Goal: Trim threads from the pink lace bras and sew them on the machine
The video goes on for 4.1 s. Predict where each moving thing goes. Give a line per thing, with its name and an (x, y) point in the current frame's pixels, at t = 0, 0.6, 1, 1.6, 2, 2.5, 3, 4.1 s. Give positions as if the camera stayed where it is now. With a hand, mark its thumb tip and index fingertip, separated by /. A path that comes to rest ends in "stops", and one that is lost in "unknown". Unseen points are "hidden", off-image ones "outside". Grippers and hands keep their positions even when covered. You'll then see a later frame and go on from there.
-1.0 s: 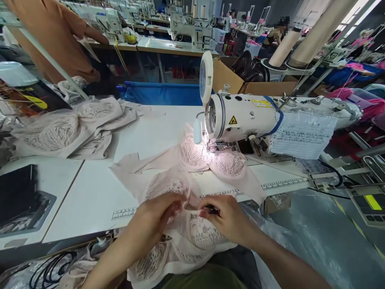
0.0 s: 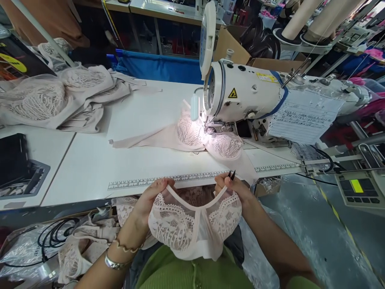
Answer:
pink lace bra: (196, 222) (196, 222) (212, 204) (256, 237) (216, 208) (200, 210) (200, 206) (213, 210)
black thread snips: (232, 177) (229, 209) (237, 202) (234, 204) (232, 206) (245, 199) (252, 193) (242, 195)
left hand: (169, 182)/(165, 191) (196, 169)/(189, 178) (210, 205)/(209, 198) (195, 217)/(209, 214) (212, 198)/(213, 195) (189, 187)/(191, 188) (178, 185)/(180, 186) (213, 198)/(214, 210)
right hand: (226, 178)/(231, 190) (222, 225)/(219, 224) (220, 201)/(220, 209) unknown

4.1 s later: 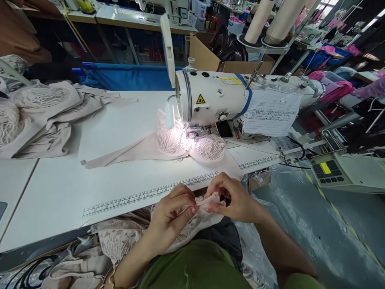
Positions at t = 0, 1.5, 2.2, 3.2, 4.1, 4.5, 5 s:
pink lace bra: (197, 218) (199, 218) (195, 214) (190, 211) (206, 218) (211, 213) (208, 214)
black thread snips: (224, 197) (229, 189) (254, 185) (247, 178) (227, 197) (230, 192) (230, 187)
left hand: (196, 206)/(197, 218) (199, 195)/(195, 209) (191, 195)/(191, 199) (171, 194)/(169, 198) (209, 201)/(210, 208) (212, 195)/(214, 200) (211, 193)/(212, 199)
right hand: (204, 207)/(210, 197) (214, 193)/(217, 192) (232, 180)/(230, 183) (233, 176)/(233, 179) (213, 200)/(214, 203) (215, 194)/(217, 197) (215, 193)/(217, 194)

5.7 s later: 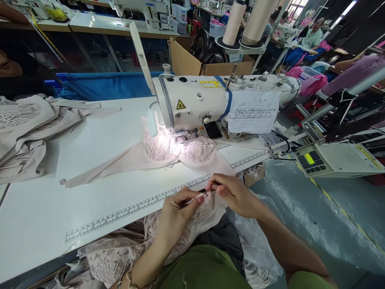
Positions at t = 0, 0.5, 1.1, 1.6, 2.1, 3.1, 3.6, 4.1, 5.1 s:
pink lace bra: (202, 217) (201, 218) (201, 218) (195, 218) (193, 219) (202, 242) (166, 238) (157, 217) (157, 217)
black thread snips: (208, 190) (206, 193) (207, 192) (217, 194) (219, 200) (276, 195) (203, 206) (198, 147) (192, 152)
left hand: (203, 196)/(205, 201) (204, 197)/(206, 203) (206, 197)/(207, 205) (196, 190)/(196, 192) (195, 189)/(195, 192) unknown
right hand: (212, 185)/(209, 194) (200, 197)/(202, 194) (202, 197)/(203, 191) (210, 196)/(207, 195) (209, 211)/(216, 207) (251, 209)/(246, 214) (204, 210)/(205, 208) (194, 148)/(193, 143) (194, 147)/(181, 147)

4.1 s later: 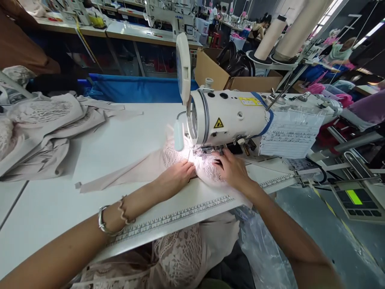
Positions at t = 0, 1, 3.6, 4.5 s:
pink lace bra: (194, 166) (192, 165) (182, 165) (178, 163)
black thread snips: (218, 163) (209, 166) (204, 171) (213, 177)
left hand: (190, 172)/(196, 171) (179, 165)/(194, 161) unknown
right hand: (215, 163)/(212, 157) (213, 161)/(198, 159) (206, 162)/(197, 165) (206, 170)/(207, 181)

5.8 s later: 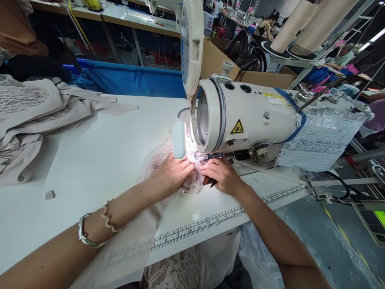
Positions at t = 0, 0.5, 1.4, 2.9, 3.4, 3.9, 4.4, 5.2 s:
pink lace bra: (177, 166) (173, 161) (171, 159) (162, 136) stops
pink lace bra: (17, 109) (17, 109) (17, 109) hidden hidden (144, 278) (174, 240) (171, 239)
black thread snips: (211, 181) (213, 182) (214, 181) (216, 194) (216, 195) (202, 256) (208, 209) (191, 208)
left hand: (186, 170)/(188, 177) (190, 175)/(193, 179) (187, 172)/(198, 172) outside outside unknown
right hand: (207, 170)/(201, 174) (205, 173)/(203, 178) (209, 170)/(205, 177) (222, 190)/(211, 190) (220, 187)/(210, 188) (185, 266)/outside (189, 211)/(196, 208) (179, 211)/(190, 219)

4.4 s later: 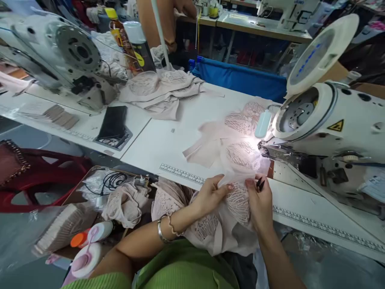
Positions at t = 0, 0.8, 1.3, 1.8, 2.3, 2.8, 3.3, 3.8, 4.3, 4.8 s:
pink lace bra: (239, 181) (234, 181) (242, 182) (232, 181) (236, 173) (267, 191) (261, 179) (261, 183) stops
black thread snips: (260, 185) (244, 178) (254, 183) (228, 180) (245, 189) (279, 187) (265, 163) (257, 168) (252, 169) (251, 168)
left hand: (237, 183)/(230, 193) (234, 183)/(225, 195) (232, 156)/(233, 166) (223, 149)/(211, 167) (213, 139)/(209, 130) (252, 190)/(261, 180) (253, 163)/(255, 159) (254, 172)/(258, 160) (253, 171)/(258, 158) (254, 169)/(256, 156)
right hand: (247, 176)/(247, 181) (235, 175)/(239, 185) (241, 179)/(249, 189) (223, 178)/(225, 188) (235, 184)/(244, 197) (273, 187)/(281, 198) (261, 160)/(262, 164) (261, 162)/(256, 160) (260, 166)/(254, 155) (260, 165)/(254, 154)

